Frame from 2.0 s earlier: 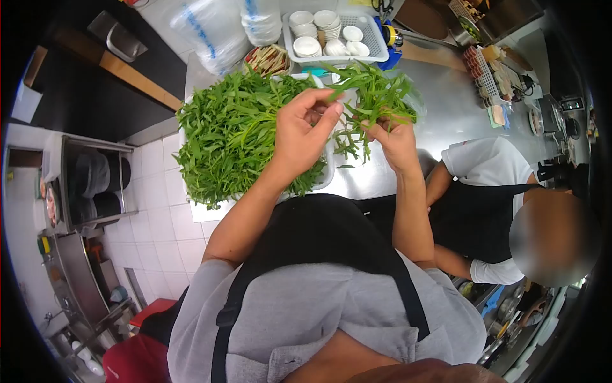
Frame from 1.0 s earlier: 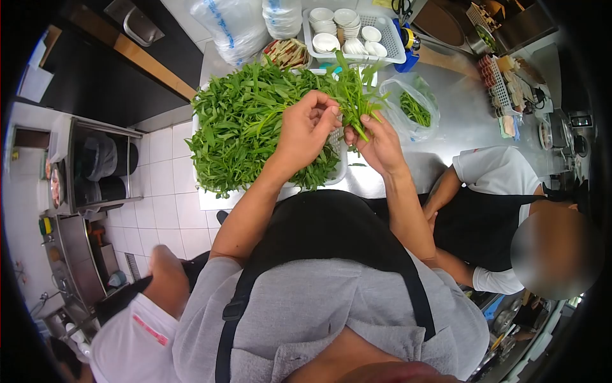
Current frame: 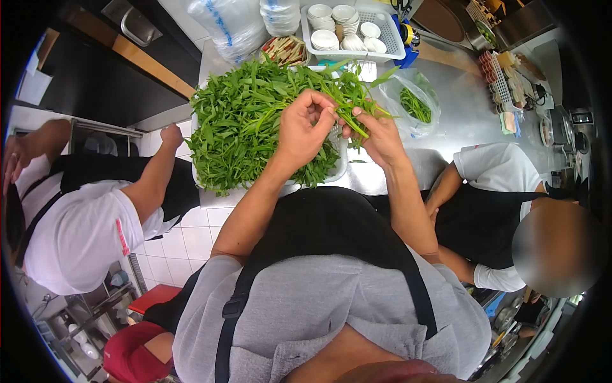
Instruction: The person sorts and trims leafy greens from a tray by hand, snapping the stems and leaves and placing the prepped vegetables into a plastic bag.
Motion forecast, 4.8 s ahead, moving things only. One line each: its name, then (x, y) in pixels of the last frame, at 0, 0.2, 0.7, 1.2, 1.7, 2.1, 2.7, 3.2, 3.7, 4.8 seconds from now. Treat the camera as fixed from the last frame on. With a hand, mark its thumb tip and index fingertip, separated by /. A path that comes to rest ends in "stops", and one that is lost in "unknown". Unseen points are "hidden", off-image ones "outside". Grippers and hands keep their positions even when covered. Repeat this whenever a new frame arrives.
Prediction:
clear plastic bag: (410, 102) (410, 102) (410, 102) (410, 102) (410, 102) (436, 106) (433, 99) (425, 101) (416, 103) (416, 103)
bunch of leafy greens: (351, 100) (349, 100) (350, 101) (351, 102) (438, 91) (409, 82) (413, 91) (413, 93) (418, 105) (418, 105)
left hand: (333, 110)/(331, 106) (338, 116)/(337, 113) (344, 117)/(343, 114) (346, 124)/(346, 122) (380, 139)/(388, 130) (402, 74)/(400, 72) (413, 66)/(411, 66) (400, 79)/(409, 74) (266, 110)/(272, 94) (258, 135)/(278, 135)
right hand: (355, 110)/(348, 103) (352, 113)/(347, 107) (356, 108)/(347, 109) (356, 112)/(349, 105) (432, 112)/(431, 101) (415, 102)/(415, 88) (422, 86)/(420, 85) (419, 111)/(416, 106) (379, 136)/(374, 127) (314, 109)/(316, 106)

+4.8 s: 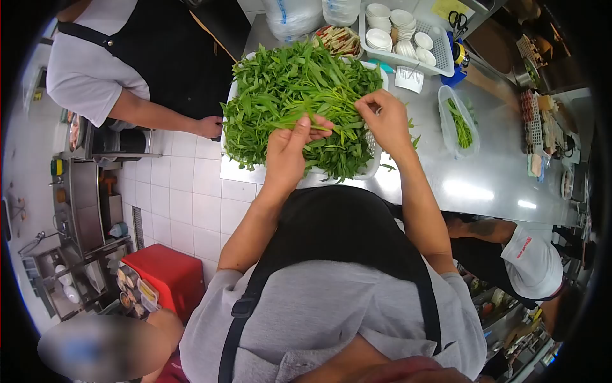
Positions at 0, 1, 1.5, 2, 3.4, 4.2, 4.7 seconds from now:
bunch of leafy greens: (298, 122) (306, 110) (301, 108) (294, 102) (319, 107) (331, 105) (345, 109)
left hand: (303, 115)/(323, 120) (334, 115)/(332, 117) (325, 111)/(319, 120) (310, 106)/(307, 115) (320, 108)/(332, 96) (332, 117)/(340, 118) (345, 126)/(353, 133)
right hand: (361, 104)/(363, 102) (361, 130)/(359, 124) (393, 131)/(393, 127) (369, 113)/(369, 116) (339, 134)/(344, 127) (348, 120)/(346, 114) (359, 116)/(355, 111)

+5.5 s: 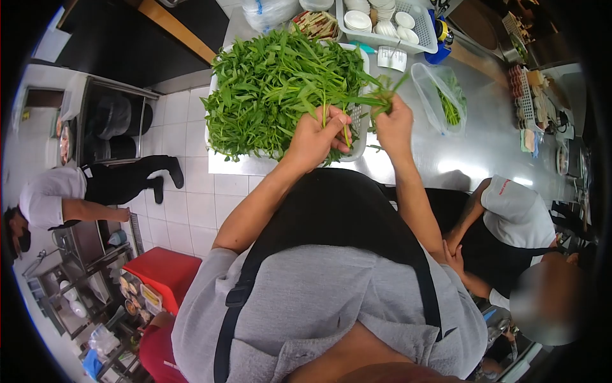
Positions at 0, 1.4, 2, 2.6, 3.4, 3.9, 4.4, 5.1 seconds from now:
clear plastic bag: (441, 100) (441, 100) (441, 100) (441, 100) (441, 100) (441, 100) (441, 100) (455, 104)
bunch of leafy greens: (339, 100) (295, 97) (293, 100) (241, 102) (291, 88) (303, 77) (363, 68) (443, 87)
left hand: (341, 114)/(345, 121) (283, 103)/(297, 106) (284, 99)/(296, 104) (225, 98)/(246, 97) (285, 90)/(298, 87) (295, 82)/(310, 77) (363, 81)/(370, 71) (434, 74)/(438, 70)
right hand: (373, 103)/(374, 99) (324, 101)/(322, 93) (317, 107)/(318, 98) (341, 86)/(334, 78) (318, 102)/(310, 99) (319, 86)/(315, 80) (363, 96)/(358, 76) (445, 97)/(445, 92)

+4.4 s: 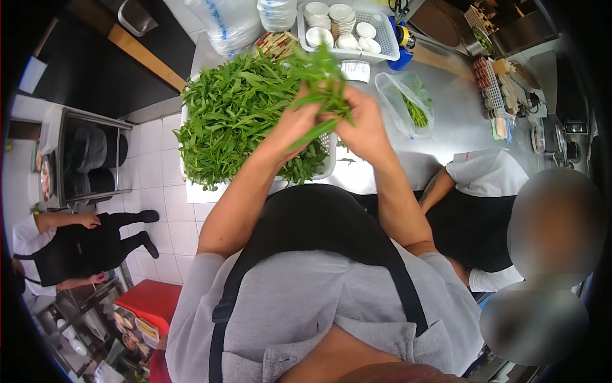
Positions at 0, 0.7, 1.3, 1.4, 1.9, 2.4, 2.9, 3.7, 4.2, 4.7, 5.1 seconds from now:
clear plastic bag: (406, 103) (419, 108) (422, 107) (423, 106) (410, 105) stops
bunch of leafy greens: (323, 88) (408, 92) (402, 97) (405, 97) (410, 105) stops
bunch of leafy greens: hidden hidden hidden hidden hidden hidden hidden hidden (201, 112) (265, 101) (216, 122)
left hand: (325, 100)/(332, 89) (396, 81)/(400, 76) (397, 90)/(404, 91) (398, 89)/(405, 90) (303, 133)/(310, 124) (275, 146)/(280, 137) (281, 136)/(284, 130) (328, 147)/(323, 126) (212, 111)/(227, 106) (283, 114)/(280, 116) (233, 120)/(240, 115)
right hand: (325, 116)/(320, 97) (410, 101)/(410, 96) (406, 101)/(408, 100) (406, 101)/(408, 99) (310, 93)/(310, 90) (299, 124)/(298, 115) (301, 114)/(299, 116) (367, 92)/(363, 91) (301, 121)/(303, 116) (307, 119)/(307, 119) (332, 119)/(332, 113)

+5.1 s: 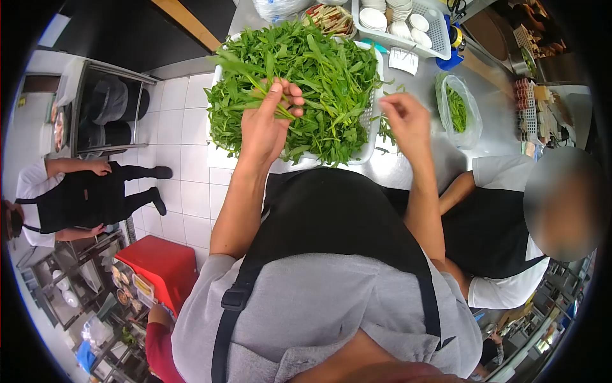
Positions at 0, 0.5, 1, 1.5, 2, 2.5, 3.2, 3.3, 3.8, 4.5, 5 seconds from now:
clear plastic bag: (459, 111) (459, 111) (459, 111) (459, 111) (459, 111) (459, 111) (459, 111) (459, 111) (459, 111) (474, 112) (458, 109)
bunch of leafy greens: (258, 86) (286, 80) (254, 89) (264, 91) (294, 80) (273, 62) (299, 80) (297, 81) (377, 53) (457, 102) (458, 100)
left hand: (279, 87)/(287, 83) (318, 91)/(318, 101) (276, 81)/(280, 102) (288, 82)/(307, 89) (311, 81)/(328, 84) (304, 69)/(310, 65) (317, 91)/(329, 87) (316, 90)/(326, 87) (396, 77)/(395, 69) (457, 86)/(464, 83) (442, 69)/(450, 66)
right hand: (382, 106)/(383, 100) (379, 88)/(375, 89) (347, 102)/(352, 93) (367, 86)/(369, 85) (384, 72)/(384, 67) (361, 94)/(357, 83) (339, 91)/(333, 81) (342, 92)/(337, 78) (384, 93)/(396, 60) (464, 113)/(464, 107) (454, 105)/(455, 95)

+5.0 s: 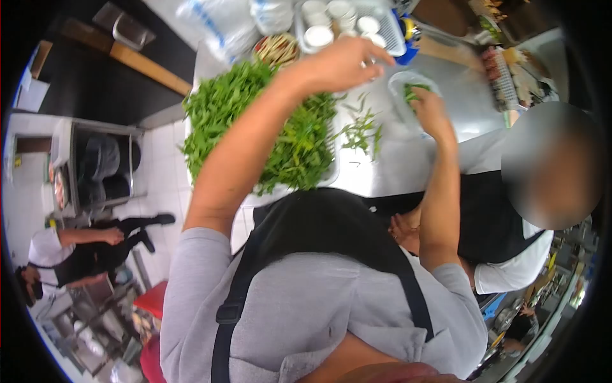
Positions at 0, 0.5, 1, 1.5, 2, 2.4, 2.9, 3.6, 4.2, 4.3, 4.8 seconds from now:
bunch of leafy greens: hidden hidden (251, 119) (244, 122) (274, 115) (278, 126) (249, 113) (284, 111) (287, 105) (305, 99) (317, 88)
left hand: (377, 72)/(387, 66) (292, 160)/(294, 155) (273, 112)/(280, 110) (255, 125)/(264, 132) (285, 122)/(299, 117) (276, 126)/(289, 122) (263, 125)/(271, 130) (297, 119)/(304, 117) (306, 113)/(312, 108) (318, 107)/(324, 99) (311, 96)/(333, 86)
right hand: (413, 100)/(412, 90) (306, 122)/(311, 120) (312, 131)/(309, 124) (319, 117)/(321, 115) (317, 111)/(314, 110) (315, 127)/(311, 112) (328, 98)/(323, 105) (343, 117)/(342, 112) (334, 125)/(338, 101) (326, 121)/(330, 99) (334, 107)/(335, 99)

